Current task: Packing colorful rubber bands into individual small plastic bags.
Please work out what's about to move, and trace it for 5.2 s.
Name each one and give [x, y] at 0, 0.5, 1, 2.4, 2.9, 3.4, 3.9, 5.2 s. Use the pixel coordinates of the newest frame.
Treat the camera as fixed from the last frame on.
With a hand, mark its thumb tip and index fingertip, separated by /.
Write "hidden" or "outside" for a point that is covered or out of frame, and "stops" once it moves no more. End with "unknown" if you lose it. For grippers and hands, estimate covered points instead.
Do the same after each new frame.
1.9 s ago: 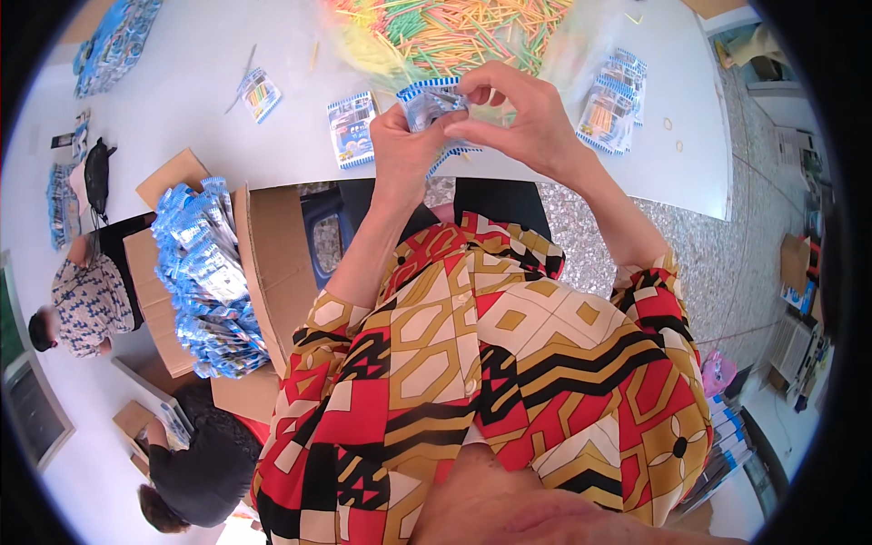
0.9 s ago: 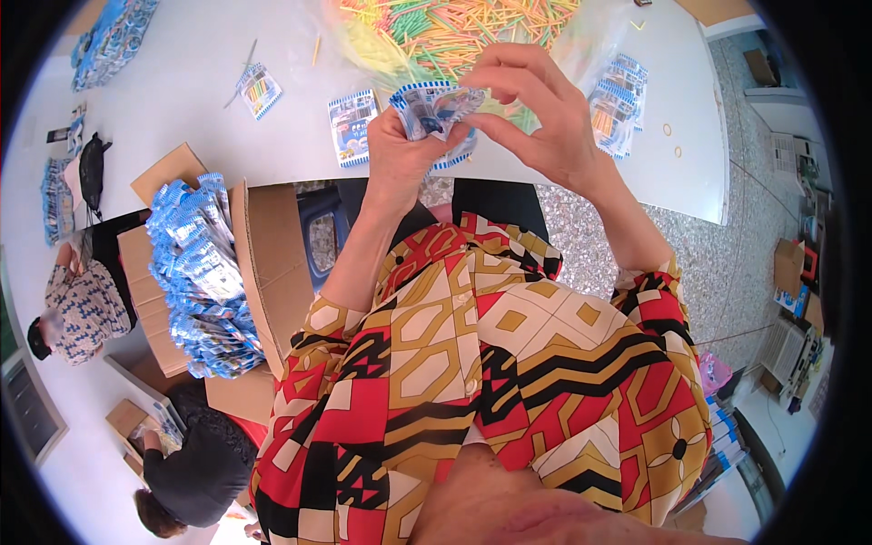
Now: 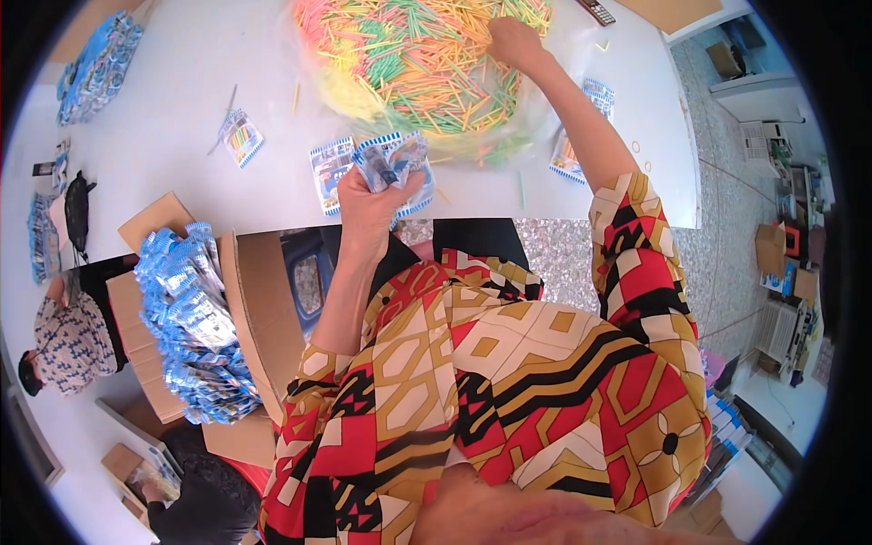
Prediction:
stack of blue-and-white plastic bags: [376, 159] [386, 162] [385, 159] [401, 174] [389, 181] [386, 177] [385, 176] [397, 169]
small blue-and-white plastic bag: [407, 159] [418, 160] [417, 159] [426, 172] [421, 178] [417, 172] [418, 168] [432, 165]
bunch of colorful bands: hidden hidden hidden hidden [489, 41] [466, 62] [461, 78] [480, 108]
left hand: [418, 176]/[405, 155] [425, 181]/[413, 157] [428, 175]/[415, 154] [434, 192]/[422, 169] [429, 196]/[419, 172] [426, 190]/[415, 166] [427, 189]/[413, 165] [436, 189]/[426, 164]
right hand: [490, 42]/[497, 35] [477, 37]/[491, 17] [472, 27]/[491, 16] [468, 52]/[475, 45] [489, 30]/[484, 35] [464, 62]/[454, 64] [449, 89]/[446, 86] [478, 110]/[469, 100]

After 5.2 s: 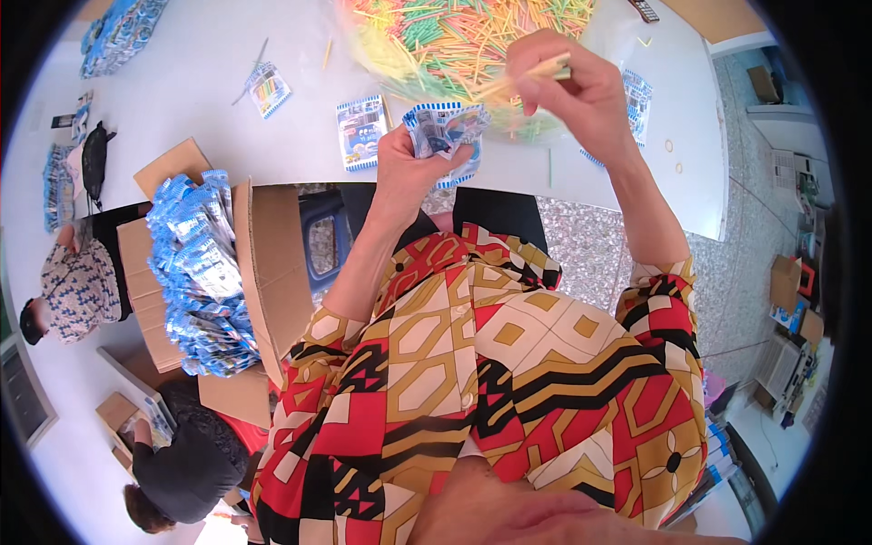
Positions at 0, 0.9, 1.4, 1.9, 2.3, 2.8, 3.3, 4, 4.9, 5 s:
stack of blue-and-white plastic bags: [428, 128] [441, 108] [465, 92] [463, 83] [499, 92] [485, 87] [480, 83] [483, 80] [459, 91] [463, 95]
small blue-and-white plastic bag: [465, 128] [474, 120] [505, 109] [492, 92] [522, 97] [520, 102] [523, 99] [562, 77] [609, 148] [611, 145]
bunch of colorful bands: [525, 76] [515, 90] [536, 51] [523, 42] [553, 47] [540, 38] [528, 60] hidden hidden hidden
left hand: [466, 153]/[458, 126] [483, 141]/[478, 113] [500, 122]/[498, 102] [494, 109]/[487, 88] [520, 120]/[522, 97] [515, 123]/[513, 100] [516, 119]/[514, 98] [514, 107]/[513, 88] [489, 112]/[484, 94] [492, 116]/[487, 97]
right hand: [522, 77]/[514, 66] [512, 98]/[505, 84] [528, 61]/[521, 59] [527, 55]/[523, 47] [540, 68]/[535, 58] [530, 57]/[521, 34] [542, 55]/[517, 37] [602, 70]/[592, 54] [631, 136]/[633, 128] [634, 131]/[637, 122]

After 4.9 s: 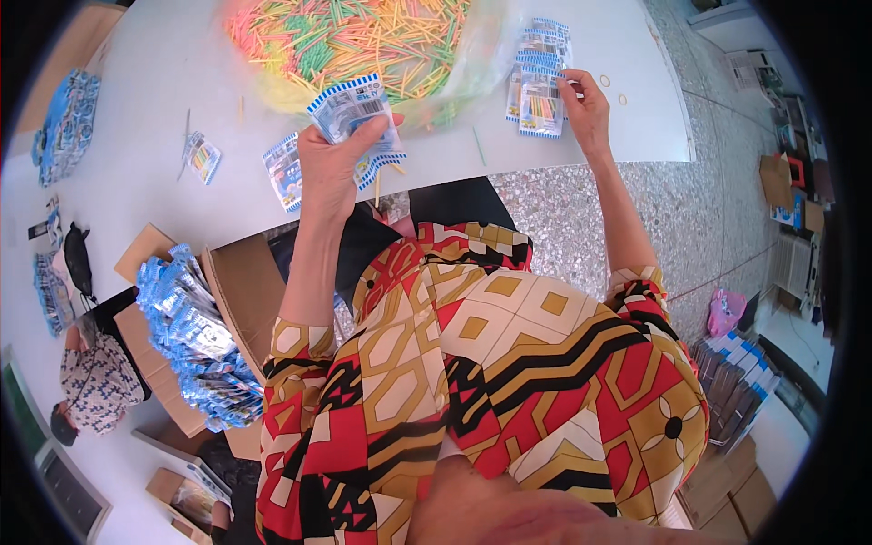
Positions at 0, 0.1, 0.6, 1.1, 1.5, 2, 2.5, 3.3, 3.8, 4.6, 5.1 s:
stack of blue-and-white plastic bags: [350, 109] [355, 111] [358, 124] [335, 140] [340, 144] [358, 147] [341, 150] [329, 157] [337, 164] [335, 156] [329, 164]
small blue-and-white plastic bag: hidden hidden [387, 124] [381, 120] [389, 122] [403, 123] [383, 134] [369, 123] [378, 135] [378, 126] [371, 129]
bunch of colorful bands: hidden hidden hidden hidden hidden hidden hidden hidden hidden [464, 2] outside
left hand: [385, 119]/[378, 101] [389, 122]/[381, 102] [406, 134]/[393, 117] [384, 145]/[374, 127] [389, 149]/[376, 130] [397, 155]/[391, 146] [382, 149]/[376, 146] [370, 153]/[361, 146] [374, 160]/[369, 153] [374, 155]/[368, 143] [374, 160]/[365, 146]
right hand: [561, 83]/[562, 74] [562, 78]/[562, 66] [401, 126]/[397, 102] [392, 116]/[377, 80] [391, 109]/[381, 68] [394, 130]/[388, 109] [403, 138]/[389, 121] outside outside [450, 4]/[456, 1] outside

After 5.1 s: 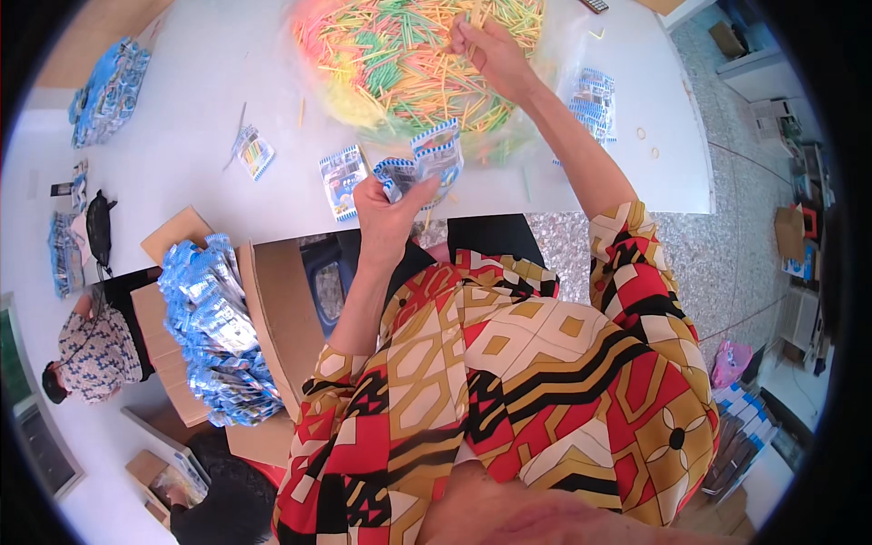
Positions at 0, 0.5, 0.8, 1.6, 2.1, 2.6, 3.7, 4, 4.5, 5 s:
stack of blue-and-white plastic bags: [395, 177] [399, 177] [411, 169] [432, 144] [441, 144] [442, 119] [433, 100] [398, 106] [396, 127] [406, 128]
small blue-and-white plastic bag: [437, 153] [442, 154] [452, 150] [470, 125] [480, 128] [476, 102] [466, 89] [430, 83] [429, 104] [437, 106]
bunch of colorful bands: [461, 35] [451, 74] [459, 69] [498, 84] [489, 94] [484, 74] hidden hidden hidden hidden
left hand: [436, 181]/[430, 167] [436, 184]/[430, 168] [445, 178]/[440, 167] [459, 150]/[452, 142] [463, 150]/[457, 145] [469, 127]/[460, 123] [462, 107]/[454, 102] [431, 109]/[425, 97] [426, 130]/[421, 117] [434, 132]/[430, 121]
right hand: [474, 27]/[460, 32] [441, 83]/[438, 85] [460, 52]/[451, 60] [479, 8]/[460, 19] [469, 12]/[453, 30] [465, 7]/[452, 27] [459, 44]/[432, 46] [487, 67]/[471, 58] [483, 110]/[469, 106] [484, 92]/[481, 88]

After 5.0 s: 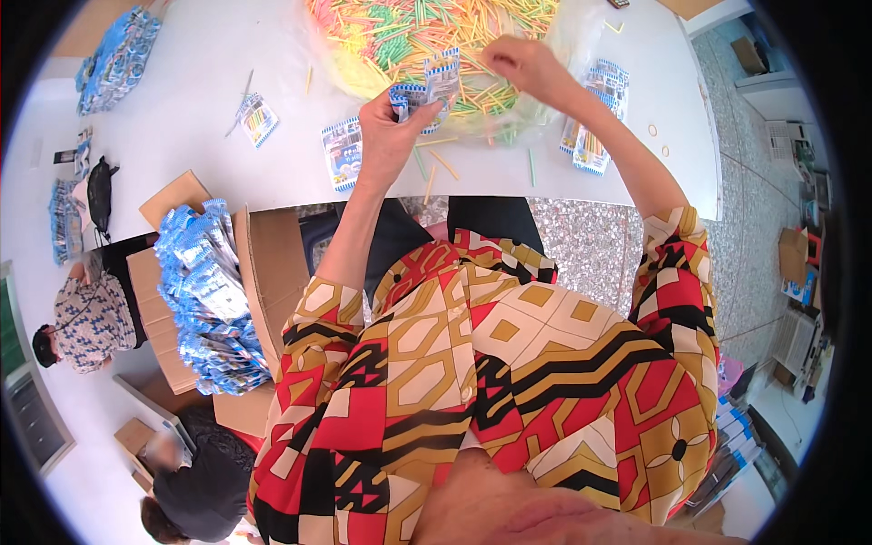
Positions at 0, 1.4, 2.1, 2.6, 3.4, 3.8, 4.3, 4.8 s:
stack of blue-and-white plastic bags: [407, 101] [424, 107] [441, 128] [446, 130] [442, 135] [453, 131] [465, 137] [430, 139]
small blue-and-white plastic bag: [441, 79] [555, 77] [602, 147] [624, 114] [643, 119] [629, 113] [596, 125] [596, 125]
left hand: [437, 105]/[433, 94] [461, 117]/[455, 106] [471, 137]/[469, 130] [475, 142]/[473, 135] [471, 144]/[470, 136] [476, 135]/[481, 130] [484, 134]/[487, 133] [468, 144]/[468, 131]
right hand: [492, 69]/[489, 64] [530, 83]/[523, 76] [584, 158]/[589, 131] [587, 128]/[593, 101] [632, 117]/[635, 112] [638, 119]/[639, 117] [575, 106]/[574, 91] [495, 118]/[498, 111]

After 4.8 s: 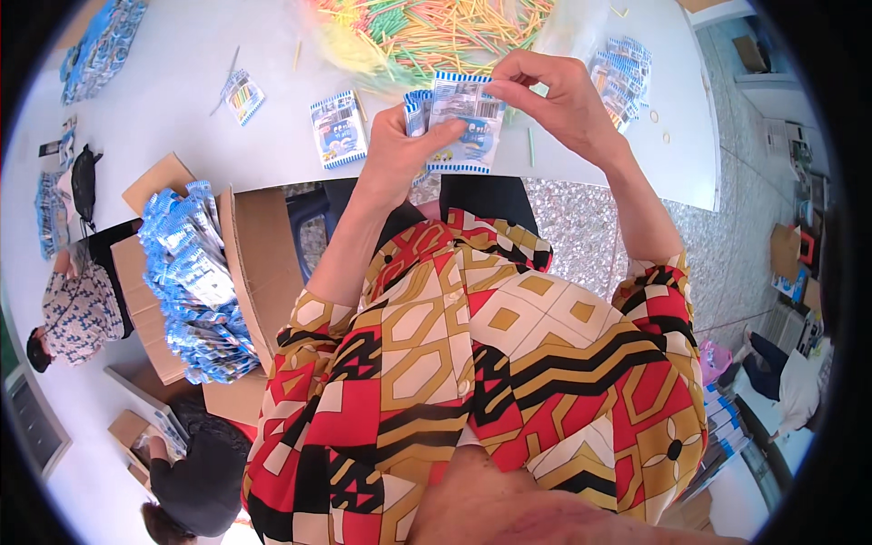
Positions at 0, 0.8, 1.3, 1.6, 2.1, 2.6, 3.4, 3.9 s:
stack of blue-and-white plastic bags: [420, 116] [420, 122] [419, 135] [410, 132] [402, 131] [404, 129] [422, 118] [429, 107]
small blue-and-white plastic bag: [465, 123] [471, 105] [445, 143] [432, 106] [423, 99] [426, 99] [447, 89] [463, 98]
bunch of colorful bands: hidden hidden hidden hidden hidden [481, 18] [521, 5] [487, 65]
left hand: [461, 122]/[460, 109] [455, 134]/[453, 120] [444, 147]/[440, 135] [438, 139]/[433, 125] [429, 133]/[424, 119] [431, 133]/[426, 120] [447, 122]/[442, 107] [463, 115]/[458, 101]
right hand: [491, 97]/[494, 90] [477, 113]/[466, 81] [464, 154]/[457, 138] [489, 36]/[483, 22] [476, 36]/[485, 21] [486, 22]/[489, 18] [507, 16]/[500, 12] [484, 70]/[469, 54]

